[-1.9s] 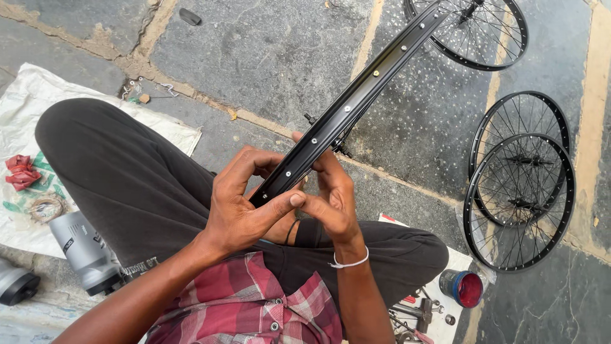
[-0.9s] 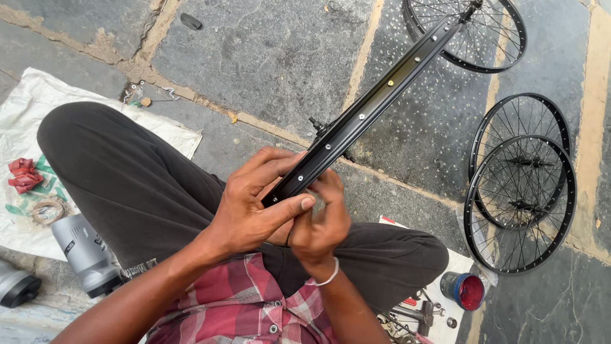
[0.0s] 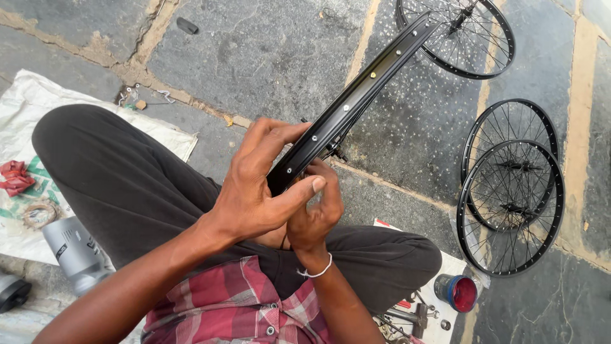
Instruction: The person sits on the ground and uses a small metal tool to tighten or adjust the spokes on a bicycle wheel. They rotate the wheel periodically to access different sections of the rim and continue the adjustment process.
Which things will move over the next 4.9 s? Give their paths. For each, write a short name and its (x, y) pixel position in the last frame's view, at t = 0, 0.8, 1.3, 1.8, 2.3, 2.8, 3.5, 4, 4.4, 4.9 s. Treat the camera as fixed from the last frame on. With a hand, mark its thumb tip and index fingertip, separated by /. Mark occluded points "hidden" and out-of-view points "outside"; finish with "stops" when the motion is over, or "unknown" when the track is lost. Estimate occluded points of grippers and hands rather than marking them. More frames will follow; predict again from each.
black spoked bicycle wheel: (347, 110) (350, 104) (346, 101) (344, 98) (352, 113) (351, 108) (349, 100) (351, 111) (358, 115) (350, 109)
small metal spoke wrench: hidden (307, 179) (302, 175) (297, 171) hidden hidden (316, 151) hidden hidden hidden
left hand: (311, 184)/(303, 130) (302, 188)/(288, 151) (304, 177)/(301, 139) (296, 178)/(283, 145) (307, 189)/(295, 141) (308, 182)/(291, 146) (322, 156)/(305, 119) (304, 191)/(289, 162) (308, 190)/(292, 152) (303, 186)/(301, 149)
right hand: (297, 183)/(310, 168) (290, 171)/(308, 162) (313, 159)/(321, 144) (307, 172)/(304, 158) (288, 158)/(318, 155) (296, 167)/(315, 163) (319, 169)/(325, 150) (307, 184)/(302, 145) (303, 167)/(326, 165) (299, 179)/(315, 172)

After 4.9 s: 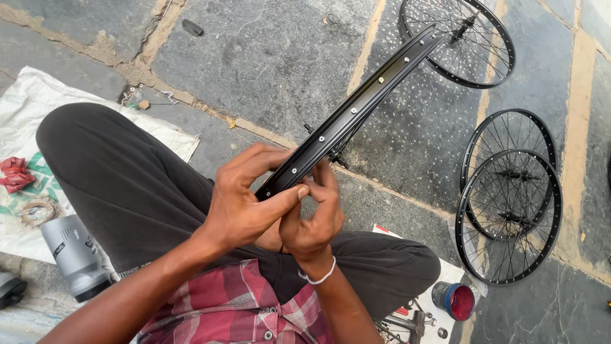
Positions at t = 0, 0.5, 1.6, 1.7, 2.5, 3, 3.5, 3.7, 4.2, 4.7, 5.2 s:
left hand: (299, 191)/(298, 154) (309, 196)/(303, 161) (302, 198)/(286, 166) (303, 197)/(288, 157) (301, 189)/(283, 149) (306, 198)/(300, 156) (302, 197)/(294, 153) (308, 184)/(297, 142) (293, 193)/(275, 160) (297, 198)/(280, 168) (299, 193)/(287, 148)
right hand: (295, 184)/(311, 178) (294, 173)/(317, 163) (298, 192)/(293, 149) (294, 179)/(304, 148) (290, 167)/(310, 168) (306, 187)/(312, 153) (300, 195)/(308, 174) (302, 186)/(307, 168) (297, 198)/(301, 155) (295, 179)/(303, 162) (285, 174)/(311, 173)

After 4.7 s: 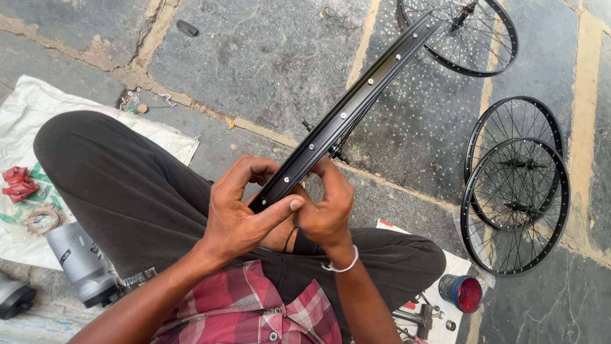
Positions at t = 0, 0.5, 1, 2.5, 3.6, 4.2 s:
left hand: (297, 200)/(279, 170) (300, 195)/(285, 150) (305, 199)/(287, 157) (302, 199)/(287, 163) (300, 188)/(274, 154) (303, 199)/(303, 158)
right hand: (295, 180)/(302, 163) (285, 176)/(311, 174) (297, 184)/(315, 175) (287, 173)/(304, 162) (297, 179)/(303, 155) (288, 173)/(313, 166)

